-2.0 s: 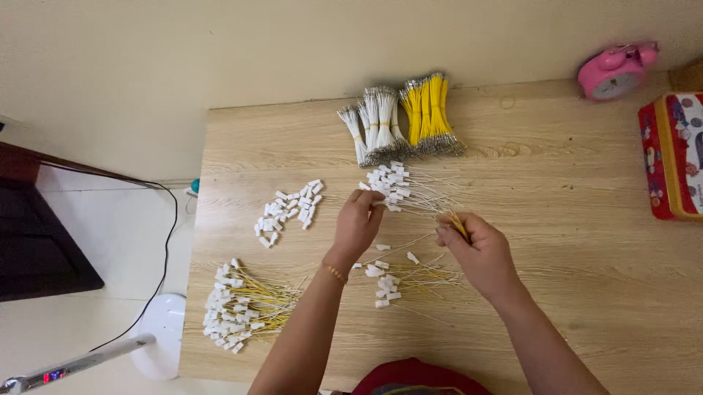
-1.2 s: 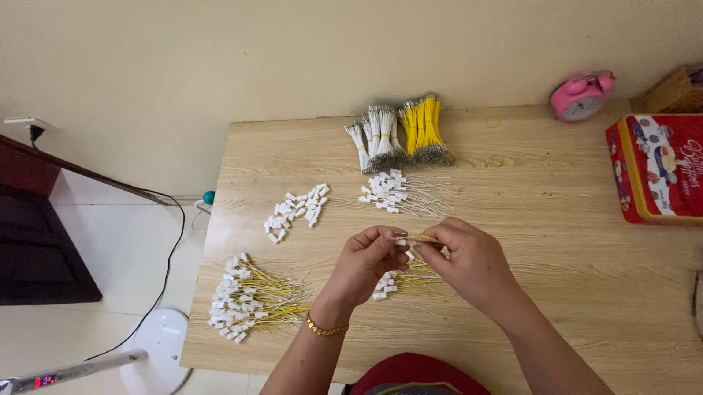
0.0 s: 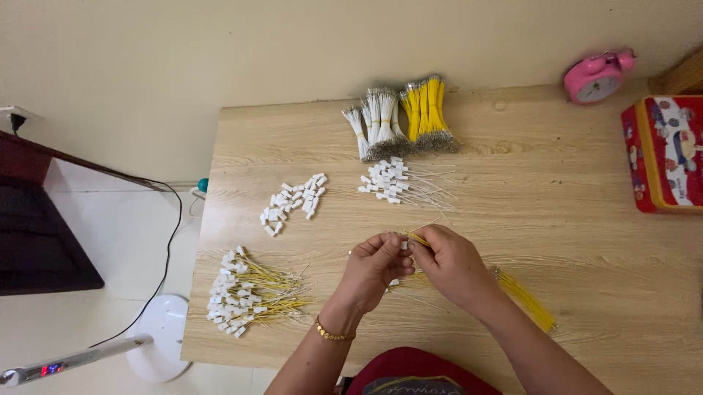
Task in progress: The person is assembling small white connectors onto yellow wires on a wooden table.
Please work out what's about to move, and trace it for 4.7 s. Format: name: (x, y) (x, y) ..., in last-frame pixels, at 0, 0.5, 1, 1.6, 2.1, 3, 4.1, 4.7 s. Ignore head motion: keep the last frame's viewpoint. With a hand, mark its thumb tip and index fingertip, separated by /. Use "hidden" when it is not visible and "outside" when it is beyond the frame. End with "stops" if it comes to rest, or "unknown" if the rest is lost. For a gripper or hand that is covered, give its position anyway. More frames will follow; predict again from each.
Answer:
handful of loose yellow wires: (418, 238) (458, 213) (446, 220) (425, 229) (431, 239) (431, 247) (432, 241) (459, 225)
white connector with wire: hidden hidden (397, 207) (399, 230) (406, 240) (403, 247) (393, 251) hidden
left hand: (395, 237)/(403, 239) (387, 231)/(384, 221) (401, 213)/(400, 207) (398, 234)/(402, 230) (402, 243)/(406, 238) (391, 239)/(401, 237) (397, 255)/(399, 250) (371, 206)/(364, 199)
right hand: (415, 248)/(415, 247) (459, 212)/(453, 214) (443, 222)/(439, 224) (423, 238)/(421, 238) (414, 247)/(414, 245) (417, 257)/(417, 252) (436, 242)/(427, 245) (443, 231)/(440, 230)

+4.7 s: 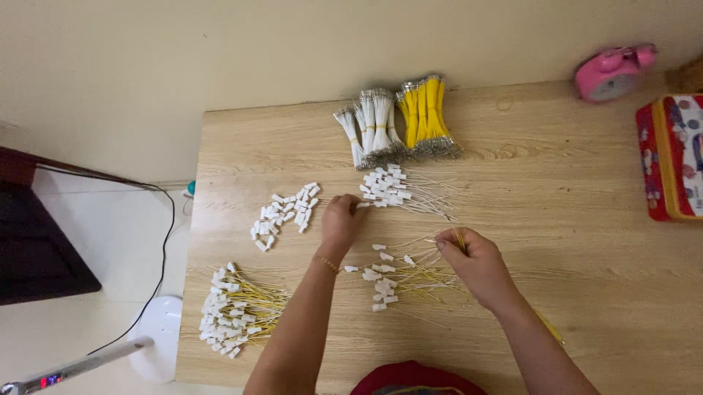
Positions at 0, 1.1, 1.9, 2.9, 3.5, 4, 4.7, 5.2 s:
handful of loose yellow wires: (459, 239) (433, 277) (414, 265) (443, 246) (447, 244) (434, 263) (431, 276) (426, 269)
white connector with wire: (361, 204) (394, 273) (395, 273) hidden hidden hidden hidden hidden
white connector with wire: hidden hidden hidden hidden (359, 192) (396, 261) (394, 275) (399, 275)
left hand: (366, 211)/(359, 204) (391, 276)/(394, 258) (395, 276)/(398, 267) (363, 188)/(368, 183) (364, 203)/(362, 192) (396, 266)/(401, 258) (388, 272)/(393, 259) (388, 270)/(395, 261)
right hand: (442, 246)/(439, 244) (417, 289)/(419, 282) (415, 277)/(414, 276) (439, 251)/(432, 246) (432, 250)/(430, 246) (419, 272)/(418, 266) (425, 291)/(423, 282) (419, 287)/(418, 288)

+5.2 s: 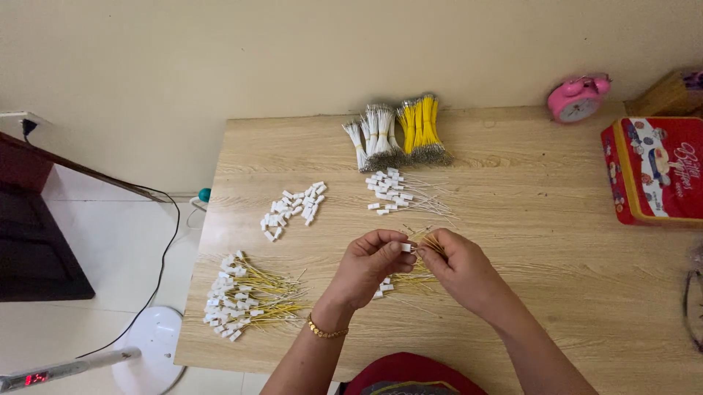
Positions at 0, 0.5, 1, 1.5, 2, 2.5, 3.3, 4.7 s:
handful of loose yellow wires: (428, 240) (416, 247) (423, 248) (435, 227) (430, 241) (425, 231) (430, 240) (452, 226)
white connector with wire: hidden hidden (383, 218) (388, 221) (402, 239) (406, 239) (398, 240) hidden
left hand: (396, 244)/(401, 238) (398, 251)/(401, 247) (384, 228)/(382, 217) (387, 227)/(390, 219) (400, 242)/(403, 237) (400, 245)/(404, 239) (388, 237)/(396, 233) (379, 233)/(374, 224)
right hand: (423, 256)/(422, 258) (417, 259)/(419, 262) (424, 252)/(415, 247) (427, 234)/(424, 229) (420, 249)/(417, 243) (422, 237)/(418, 245) (416, 249)/(416, 242) (449, 227)/(449, 228)

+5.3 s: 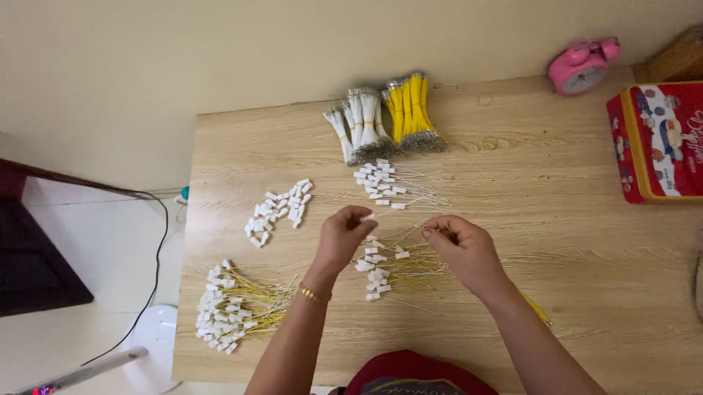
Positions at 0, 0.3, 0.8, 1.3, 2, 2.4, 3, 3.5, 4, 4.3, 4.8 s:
handful of loose yellow wires: (431, 229) (415, 243) (421, 257) hidden hidden hidden hidden hidden hidden hidden hidden
white connector with wire: (368, 218) (380, 246) (389, 256) (396, 257) (395, 249) (375, 251) hidden hidden hidden hidden hidden
white connector with wire: (398, 206) (398, 206) (398, 206) (398, 206) (398, 206) (398, 206) (400, 214) (382, 248) (383, 259) stops
left hand: (374, 228)/(369, 213) (378, 247)/(381, 232) (381, 250)/(387, 238) (387, 251)/(393, 243) (388, 250)/(392, 244) (387, 254)/(388, 248) (398, 223)/(398, 214) (386, 252)/(383, 237) (381, 259)/(381, 245) stops
right hand: (428, 236)/(424, 229) (410, 248)/(408, 244) (412, 261)/(409, 260) (411, 260)/(409, 264) (402, 249)/(402, 259) (429, 233)/(425, 237) (430, 236)/(427, 230) (411, 243)/(410, 245) (409, 256)/(410, 260) stops

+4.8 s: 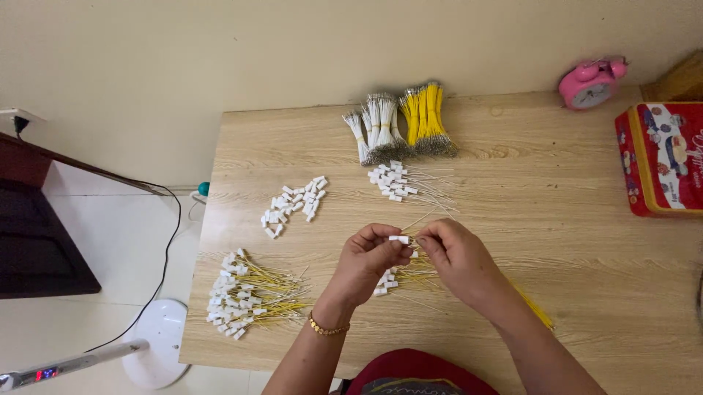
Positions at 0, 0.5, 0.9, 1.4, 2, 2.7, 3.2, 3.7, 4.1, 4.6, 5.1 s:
bunch of connectors with yellow and white wires: (401, 273) (401, 273) (401, 273) (401, 273) (401, 273) (401, 273) (401, 273) (401, 273) (401, 273) (401, 273) (398, 257)
white connector with wire: (400, 239) (399, 242) (385, 245) hidden hidden hidden hidden hidden hidden hidden hidden
left hand: (397, 243)/(396, 231) (402, 245)/(400, 237) (401, 251)/(404, 242) (388, 255)/(386, 233) (364, 251)/(366, 232) (350, 226)/(352, 216) (399, 254)/(401, 234) (366, 267)/(365, 256) (315, 226)/(314, 219) (387, 263)/(389, 255) (382, 279)/(372, 242)
right hand: (423, 243)/(423, 243) (415, 247)/(419, 247) (434, 246)/(434, 246) (422, 263)/(422, 258) (413, 269)/(418, 259) (425, 268)/(426, 266) (429, 282)/(436, 281) (422, 260)/(422, 246) (431, 252)/(431, 247) (458, 254)/(448, 239) (408, 300)/(414, 241)

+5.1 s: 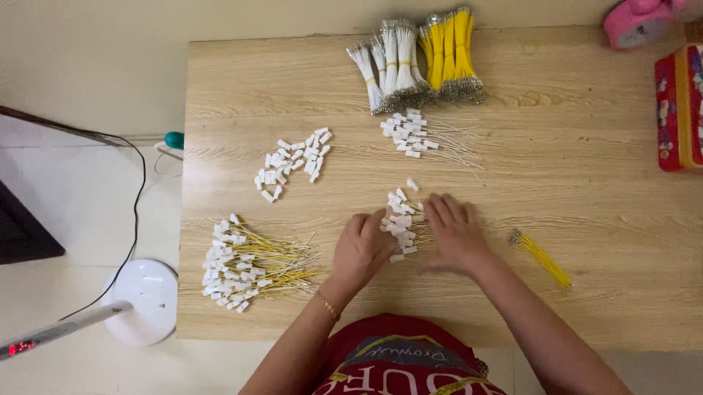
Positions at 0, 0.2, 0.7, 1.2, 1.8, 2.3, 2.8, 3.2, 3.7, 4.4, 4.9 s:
small bundle of yellow wires: (542, 258) (542, 258) (542, 258) (542, 258) (542, 258) (542, 258) (509, 246) (512, 244) (510, 255) (522, 246) (467, 275)
bunch of connectors with yellow and white wires: (411, 224) (405, 226) (416, 220) (289, 219) (234, 242) (236, 256) stops
bunch of connectors with white wires: (418, 134) (418, 134) (418, 134) (418, 134) (418, 134) (418, 134) (418, 134) (418, 134) (418, 134) (402, 151) (388, 255)
left hand: (394, 249)/(384, 210) (385, 274)/(377, 235) (334, 301)/(326, 275) (166, 279)/(160, 267) (202, 247)/(190, 233) (225, 237)/(198, 219) (321, 241)/(304, 211) (336, 264)/(330, 235) (379, 260)/(380, 233) (443, 171)/(420, 134) (396, 254)/(394, 230)
right hand: (419, 268)/(425, 205) (422, 242)/(421, 217) (427, 239)/(443, 244) (304, 243)/(316, 224) (256, 246)/(254, 237) (409, 238)/(408, 223) (511, 253)/(514, 249) (512, 254)/(516, 250) (510, 242)/(501, 251) (513, 232)/(509, 238) (452, 255)/(456, 262)

